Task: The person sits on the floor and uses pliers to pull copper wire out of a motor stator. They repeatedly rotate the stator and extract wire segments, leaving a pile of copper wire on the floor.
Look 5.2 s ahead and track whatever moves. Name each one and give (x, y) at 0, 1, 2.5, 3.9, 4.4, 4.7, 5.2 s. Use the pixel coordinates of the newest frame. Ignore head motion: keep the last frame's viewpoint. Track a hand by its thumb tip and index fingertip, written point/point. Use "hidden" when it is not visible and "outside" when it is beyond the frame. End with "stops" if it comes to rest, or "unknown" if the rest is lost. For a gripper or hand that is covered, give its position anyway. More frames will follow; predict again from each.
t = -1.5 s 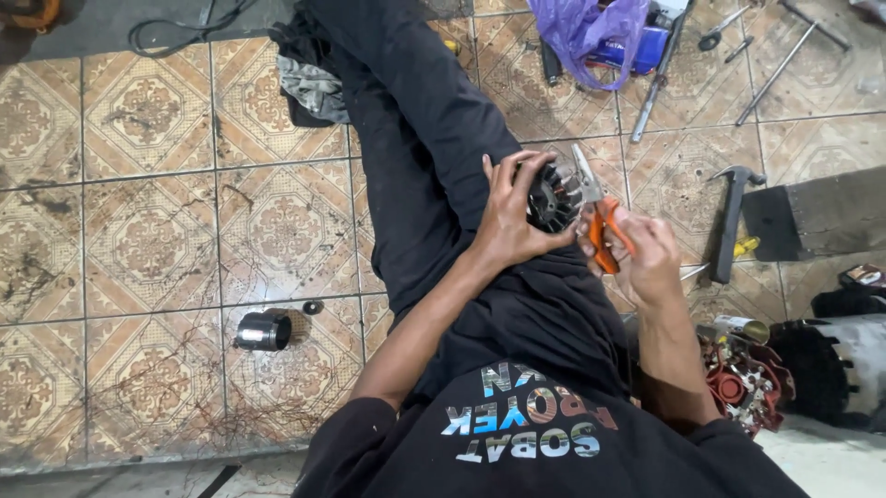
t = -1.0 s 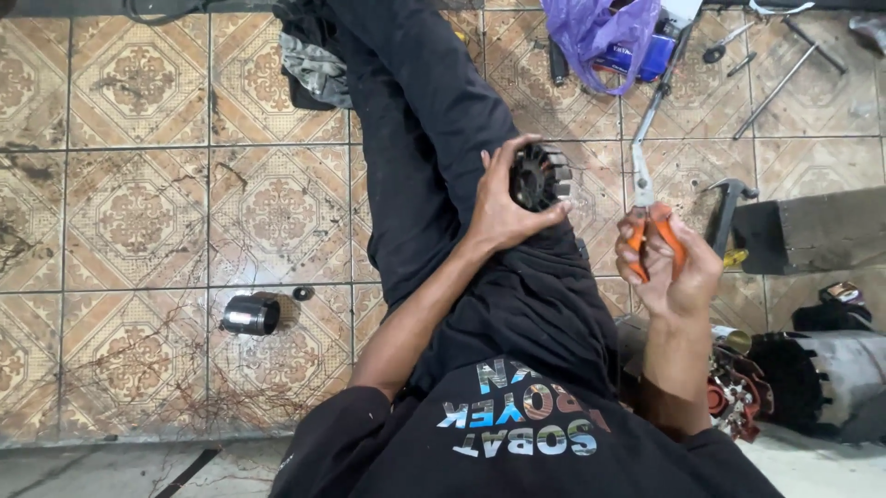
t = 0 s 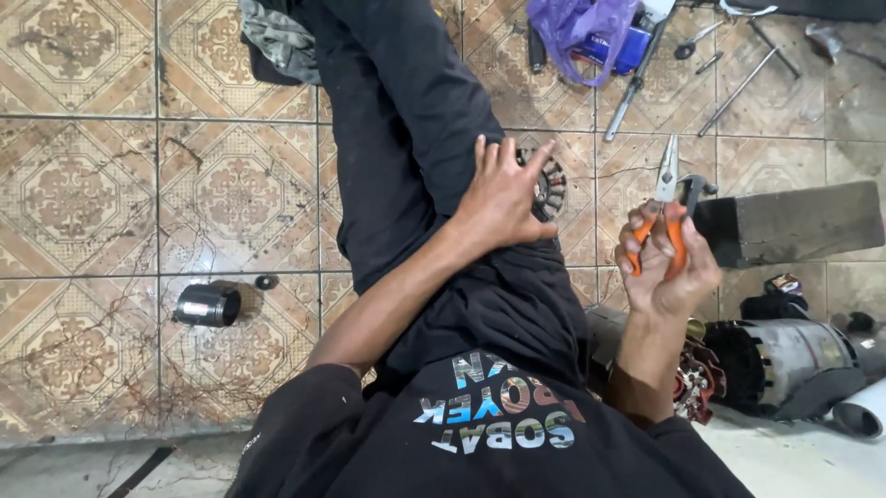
round slotted motor stator: (541, 188) (527, 187) (497, 146) (485, 184) (477, 140) (495, 146) (504, 168)
orange-handled needle-nose pliers: (663, 206) (758, 182) (595, 212) (739, 164) (683, 184) (561, 225) (552, 195)
left hand: (558, 235)/(551, 140) (539, 232)/(564, 128) (519, 190)/(493, 71) (495, 228)/(505, 126) (509, 184)/(445, 48) (528, 184)/(473, 57) (527, 217)/(506, 84)
right hand: (686, 223)/(662, 243) (771, 204)/(762, 199) (614, 213)/(585, 214) (755, 184)/(728, 188) (706, 194)/(663, 178) (576, 240)/(553, 225) (563, 207)/(545, 210)

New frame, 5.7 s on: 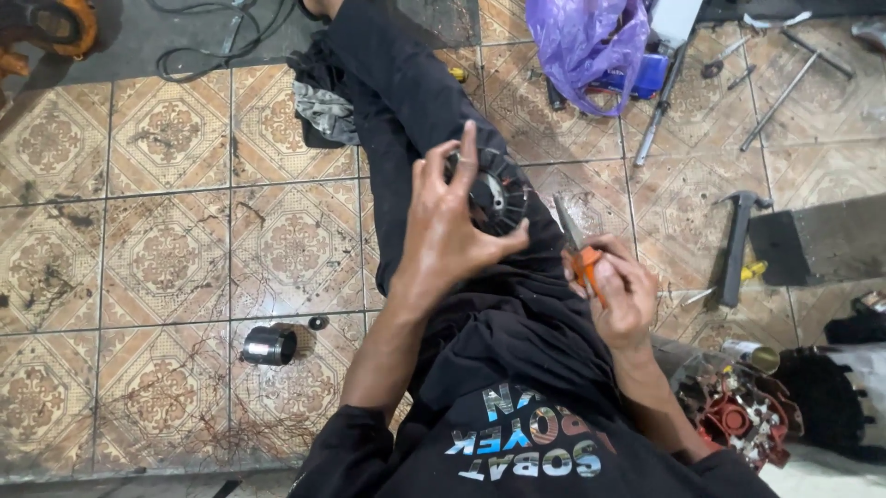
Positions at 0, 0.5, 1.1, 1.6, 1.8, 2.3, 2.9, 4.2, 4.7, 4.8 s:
round slotted motor stator: (491, 191) (500, 207) (470, 193) (478, 237) (530, 270) (463, 229) (454, 191) (503, 229) (511, 236) (516, 240)
orange-handled needle-nose pliers: (580, 255) (603, 241) (617, 261) (646, 223) (691, 205) (713, 226) (761, 260) (564, 270) stops
left hand: (521, 232)/(472, 121) (523, 250)/(487, 135) (496, 234)/(446, 131) (495, 294)/(463, 155) (538, 330)/(540, 209) (464, 286)/(448, 153) (485, 214)/(412, 129) (551, 269)/(459, 158) (545, 285)/(468, 163) (536, 294)/(478, 170)
right hand: (601, 265)/(579, 253) (626, 252)/(609, 234) (639, 263)/(624, 266) (674, 239)/(658, 237) (724, 225)/(701, 221) (741, 245)/(700, 241) (785, 283)/(740, 251) (575, 279)/(544, 288) (582, 270)/(583, 315) (581, 272)/(583, 316)

